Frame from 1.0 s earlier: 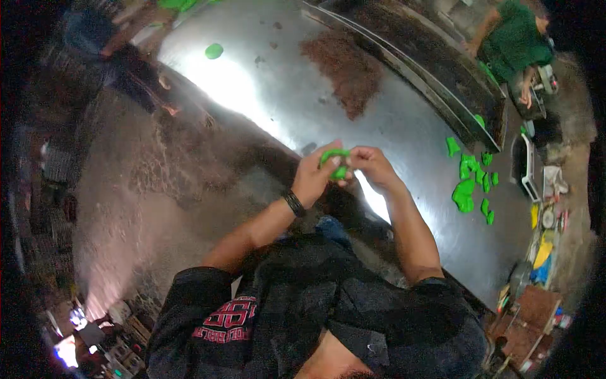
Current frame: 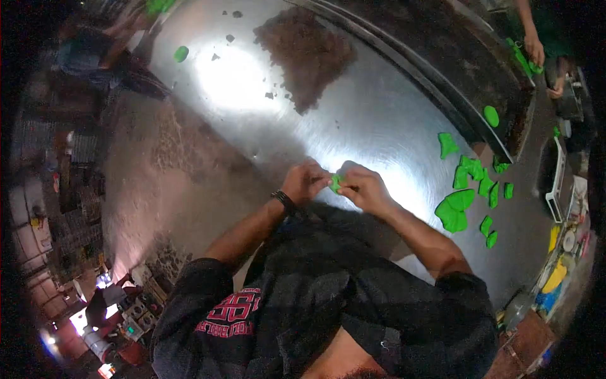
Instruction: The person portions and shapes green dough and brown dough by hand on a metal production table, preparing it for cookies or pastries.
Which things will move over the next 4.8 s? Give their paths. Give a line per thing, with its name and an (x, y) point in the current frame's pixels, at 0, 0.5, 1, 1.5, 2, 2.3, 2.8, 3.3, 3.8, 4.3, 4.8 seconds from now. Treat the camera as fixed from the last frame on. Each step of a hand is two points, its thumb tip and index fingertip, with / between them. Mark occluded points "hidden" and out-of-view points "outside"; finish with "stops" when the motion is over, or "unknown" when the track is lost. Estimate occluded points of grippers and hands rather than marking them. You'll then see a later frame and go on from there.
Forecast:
green dough piece: (335, 183) (336, 172) (347, 181) (358, 191) (465, 89) stops
green dough piece: (448, 145) (448, 145) (448, 145) (448, 145) (448, 145) (445, 140) (329, 165) (339, 159) (297, 118) (284, 158) (275, 175)
small lump of brown dough: hidden hidden hidden hidden hidden hidden hidden hidden (344, 83) (324, 117) (295, 168)
left hand: (326, 180)/(331, 174) (324, 176)/(326, 167) (279, 142)/(275, 145) (358, 136)/(362, 127) (355, 138)/(357, 106) (338, 120)/(341, 86) (321, 135)/(323, 151) (333, 165)/(331, 151) (283, 104)/(302, 104) (278, 142)/(294, 135) (270, 143)/(301, 159)
right hand: (341, 190)/(343, 182) (334, 177)/(338, 173) (302, 136)/(317, 113) (362, 192)/(366, 173) (495, 86)/(493, 82) (448, 145)/(455, 137) (337, 164)/(338, 156) (343, 101)/(342, 93) (347, 82)/(340, 80) (305, 152)/(301, 142) (279, 178)/(284, 169)

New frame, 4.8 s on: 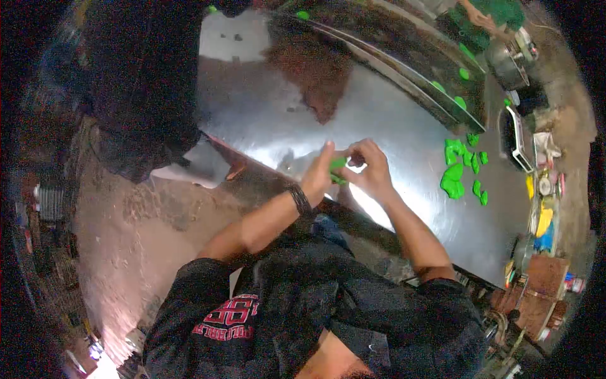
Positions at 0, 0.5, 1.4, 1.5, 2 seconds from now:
green dough piece: (337, 169) (385, 168) (373, 164) (372, 163) (385, 168)
left hand: (328, 140)/(350, 154) (377, 169)/(375, 164) (364, 153)/(361, 148) (346, 141)/(342, 140) (340, 128)/(342, 106)
right hand: (342, 171)/(346, 161) (386, 172)/(384, 167) (389, 132)/(384, 123) (385, 112)/(387, 97) (383, 174)/(380, 162)

